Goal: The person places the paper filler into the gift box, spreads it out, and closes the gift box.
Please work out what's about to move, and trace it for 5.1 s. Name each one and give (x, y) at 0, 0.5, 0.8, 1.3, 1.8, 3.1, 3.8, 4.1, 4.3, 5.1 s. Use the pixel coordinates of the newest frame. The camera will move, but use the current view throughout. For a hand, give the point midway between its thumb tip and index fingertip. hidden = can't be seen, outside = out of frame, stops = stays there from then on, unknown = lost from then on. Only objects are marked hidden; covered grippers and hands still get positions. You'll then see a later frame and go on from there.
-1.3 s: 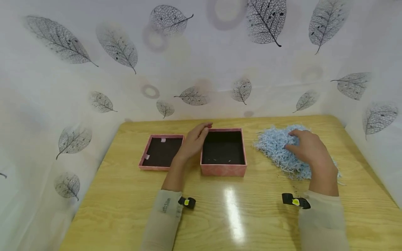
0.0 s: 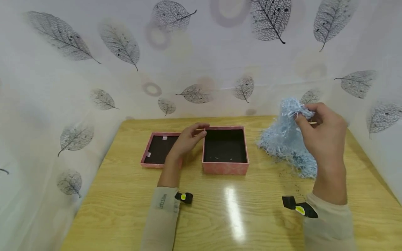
clump of light blue shredded paper: (291, 119) (277, 102) (244, 101) (219, 129) (220, 142) (220, 148) stops
clump of light blue shredded paper: hidden hidden hidden (271, 139) (271, 139) (271, 139) (272, 130) (269, 117) (266, 114) (223, 119)
right hand: (302, 111) (286, 92) (253, 87) (223, 114) (221, 132) (276, 130) (279, 124) (280, 115) (277, 112) (236, 120)

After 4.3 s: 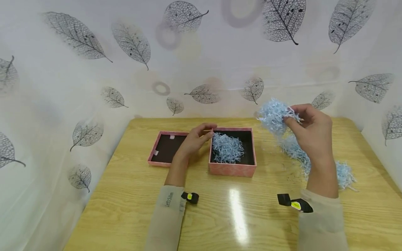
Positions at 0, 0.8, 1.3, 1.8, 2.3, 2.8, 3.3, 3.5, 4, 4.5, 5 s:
clump of light blue shredded paper: (276, 116) (232, 120) (234, 133) (237, 145) hidden hidden hidden hidden hidden hidden hidden
right hand: (287, 115) (245, 122) (244, 128) (242, 126) (225, 149) (227, 140) (229, 148) (228, 148) (228, 142) (293, 125) (297, 143)

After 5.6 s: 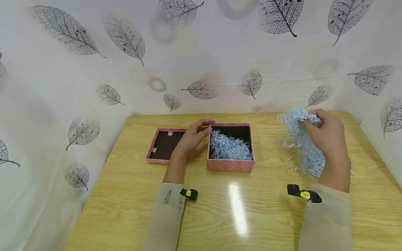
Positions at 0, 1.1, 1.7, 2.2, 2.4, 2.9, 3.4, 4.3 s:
clump of light blue shredded paper: (298, 123) (223, 129) (222, 145) (216, 146) hidden hidden hidden hidden
right hand: (305, 118) (229, 124) (225, 143) (219, 142) (216, 149) (221, 140) (216, 150) (296, 114)

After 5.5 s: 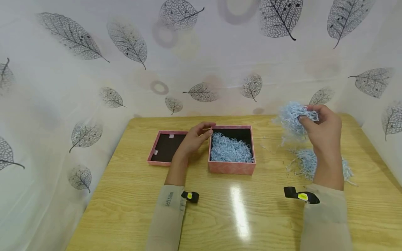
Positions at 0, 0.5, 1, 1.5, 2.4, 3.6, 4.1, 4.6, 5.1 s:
clump of light blue shredded paper: (295, 118) (256, 114) (229, 128) (232, 137) (228, 142) hidden hidden hidden hidden
right hand: (302, 114) (268, 110) (237, 123) (239, 130) (225, 144) (225, 136) (227, 132) (247, 118) (242, 122)

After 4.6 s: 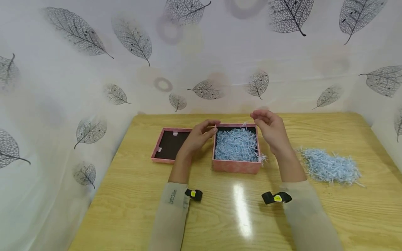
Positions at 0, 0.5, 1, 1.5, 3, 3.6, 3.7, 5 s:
clump of light blue shredded paper: (330, 167) (330, 167) (330, 167) (330, 167) (321, 165) (293, 135) (287, 131) (237, 146)
right hand: (253, 116) (247, 120) (243, 120) (230, 133) (311, 151) (299, 120) (296, 116) (244, 134)

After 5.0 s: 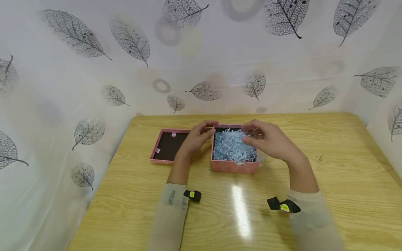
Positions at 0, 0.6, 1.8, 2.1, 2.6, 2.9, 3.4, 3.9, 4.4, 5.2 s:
right hand: (242, 135) (224, 147) (221, 138) (224, 134) (218, 146) (245, 127) (259, 151) (254, 144) (236, 137) (243, 138)

